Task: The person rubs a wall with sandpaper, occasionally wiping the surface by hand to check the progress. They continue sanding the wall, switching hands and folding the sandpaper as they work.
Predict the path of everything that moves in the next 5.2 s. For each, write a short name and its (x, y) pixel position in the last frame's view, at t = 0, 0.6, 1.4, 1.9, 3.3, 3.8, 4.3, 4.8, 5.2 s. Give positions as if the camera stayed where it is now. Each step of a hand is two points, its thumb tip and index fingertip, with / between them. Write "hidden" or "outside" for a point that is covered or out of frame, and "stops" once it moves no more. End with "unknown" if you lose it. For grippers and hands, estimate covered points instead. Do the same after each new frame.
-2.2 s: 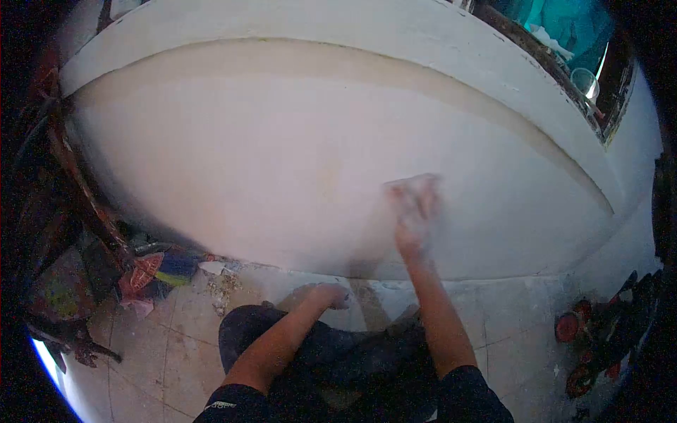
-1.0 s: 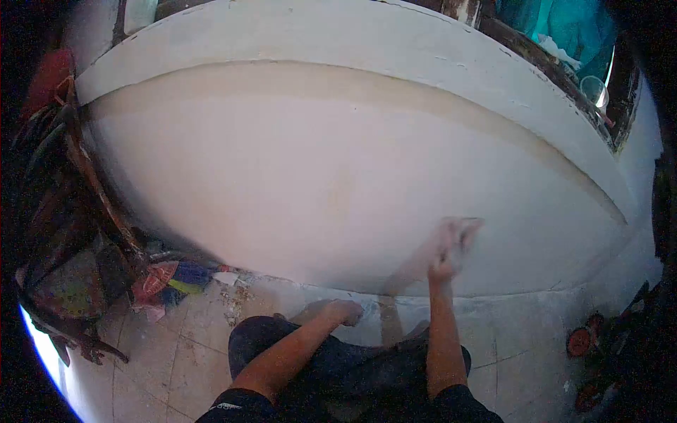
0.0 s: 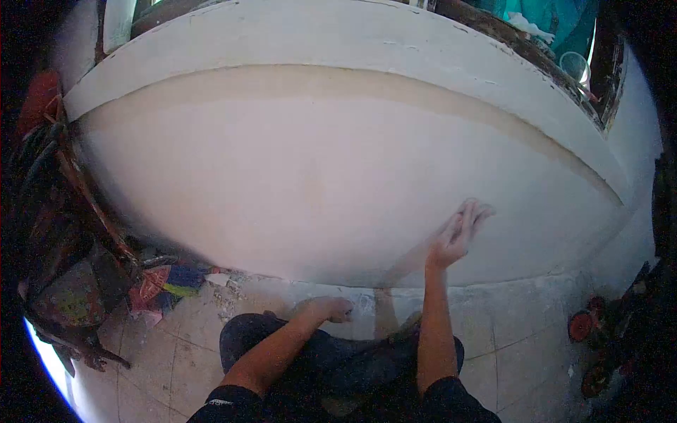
dusty folded sandpaper: (473, 215) (476, 190) (449, 201) (472, 182) (476, 211) (485, 210) (501, 204) stops
left hand: (348, 316)/(344, 309) (343, 310)/(345, 307) (344, 309)/(344, 308) (451, 345)/(457, 337) (366, 311)/(370, 302) (356, 317)/(360, 309) (358, 311)/(360, 303) (354, 310)/(357, 307) (348, 309)/(349, 307)
right hand: (448, 214)/(462, 195) (450, 197)/(463, 178) (431, 207)/(439, 186) (449, 191)/(460, 168) (460, 215)/(469, 198) (458, 212)/(468, 195) (483, 201)/(497, 187) (485, 202)/(498, 187) (478, 206)/(492, 190)

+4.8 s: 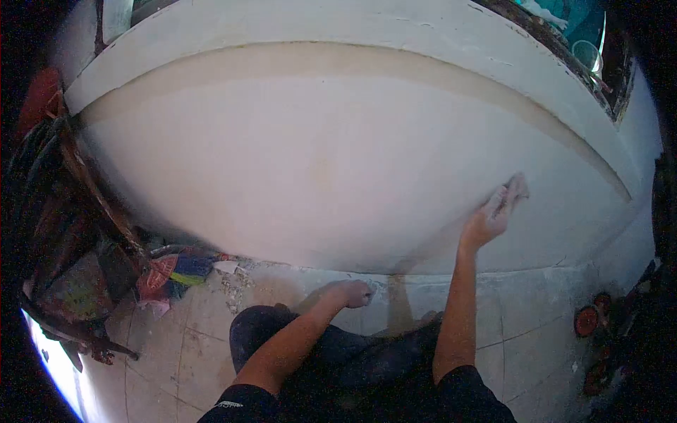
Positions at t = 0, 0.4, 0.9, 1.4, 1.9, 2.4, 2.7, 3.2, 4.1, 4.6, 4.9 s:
dusty folded sandpaper: (516, 189) (515, 194) (516, 184) (506, 187) (485, 182) (441, 201) (502, 195) (497, 193) (480, 189) (463, 192) (484, 161)
left hand: (364, 297)/(367, 294) (358, 296)/(359, 294) (370, 300)/(367, 293) (369, 305)/(367, 299) (370, 309)/(367, 303) stops
right hand: (499, 187)/(512, 173) (492, 191)/(506, 176) (502, 188)/(516, 173) (493, 193)/(505, 176) (467, 193)/(485, 174) (437, 213)/(443, 191) (483, 195)/(501, 179) (475, 197)/(488, 181) (452, 195)/(468, 174) (415, 197)/(459, 177) (424, 173)/(479, 145)

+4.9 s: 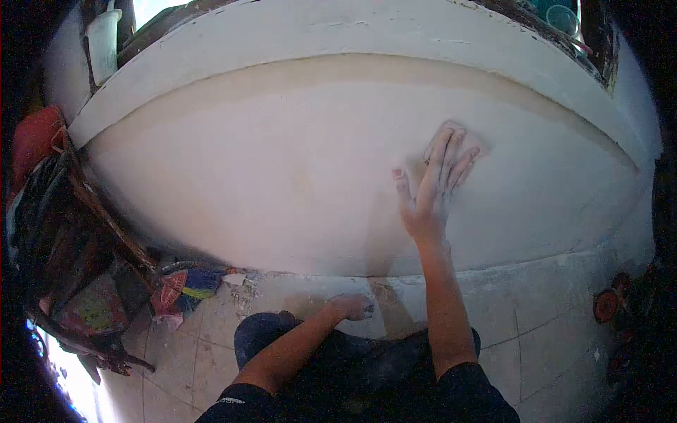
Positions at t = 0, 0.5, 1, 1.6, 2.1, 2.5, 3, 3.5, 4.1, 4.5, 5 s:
dusty folded sandpaper: (455, 146) (447, 142) (435, 157) (427, 208) (421, 210) (417, 213) (403, 214) (402, 210) (440, 164) (443, 157) (438, 162)
right hand: (394, 167)/(447, 131) (384, 167)/(436, 128) (382, 179)/(426, 140) (387, 218)/(417, 195) (388, 220)/(414, 196) (377, 224)/(406, 199) (364, 227)/(391, 201) (362, 222)/(389, 195) (396, 180)/(430, 149) (423, 180)/(432, 151) (406, 185)/(424, 156)

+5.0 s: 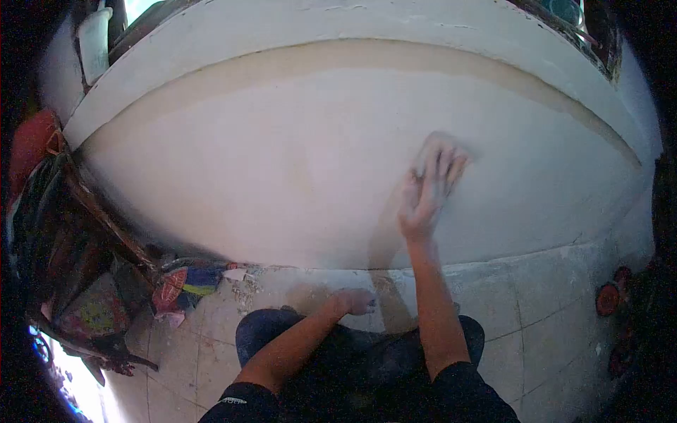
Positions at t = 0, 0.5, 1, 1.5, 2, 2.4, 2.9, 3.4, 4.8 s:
dusty folded sandpaper: (443, 154) (443, 154) (434, 167) (422, 205) (421, 205) (421, 206) (404, 199) (340, 184) (333, 189)
left hand: (373, 309)/(369, 302) (373, 309)/(371, 301) (373, 306)/(370, 299) (389, 341)/(396, 330) outside outside (361, 256)/(355, 236) (347, 191)/(343, 181) (370, 222)/(353, 180)
right hand: (410, 178)/(429, 148) (399, 178)/(434, 150) (386, 190)/(426, 160) (377, 223)/(415, 197) (370, 220)/(407, 193) (378, 223)/(404, 196) (403, 215)/(398, 205) (403, 237)/(396, 231) (353, 301)/(354, 290)

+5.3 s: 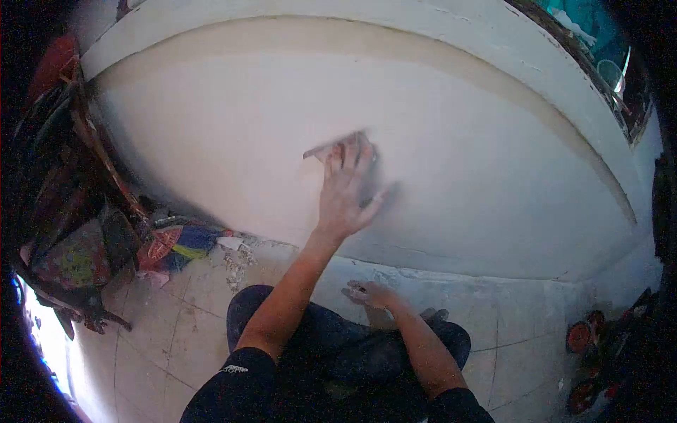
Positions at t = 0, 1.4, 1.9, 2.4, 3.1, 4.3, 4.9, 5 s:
dusty folded sandpaper: (338, 151) (363, 181) (368, 181) (351, 169) (351, 138) (369, 163) (334, 103) (361, 145)
left hand: (383, 184)/(359, 137) (390, 206)/(373, 166) (394, 208)/(379, 170) (388, 202)/(366, 163) (387, 167)/(367, 128) (405, 195)/(378, 151) (398, 150)/(353, 100) (403, 184)/(372, 136)

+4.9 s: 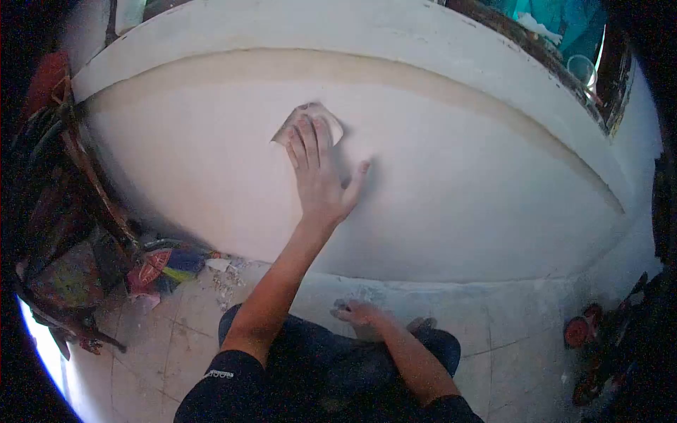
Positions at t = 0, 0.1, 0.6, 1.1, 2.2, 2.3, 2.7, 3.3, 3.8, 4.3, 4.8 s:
dusty folded sandpaper: (309, 126) (337, 165) (340, 179) (332, 180) (327, 375) (327, 375) (326, 376) (367, 254) (365, 183) (308, 174) (322, 182)
left hand: (368, 168)/(323, 124) (376, 200)/(344, 156) (372, 206)/(345, 167) (365, 205)/(331, 165) (356, 211)/(355, 202) (367, 223)/(363, 214) (372, 237)/(367, 231) (365, 255)/(357, 248) (362, 194)/(364, 173) (342, 196)/(316, 166) (373, 204)/(326, 168)
right hand: (334, 311)/(342, 300) (332, 311)/(338, 299) (333, 307)/(338, 297) (333, 308)/(338, 298) (320, 319)/(324, 317) (323, 328)/(329, 329) (338, 368)/(340, 354) (379, 258)/(378, 254) (401, 250)/(397, 247) (366, 262)/(359, 263) (354, 272)/(351, 274)

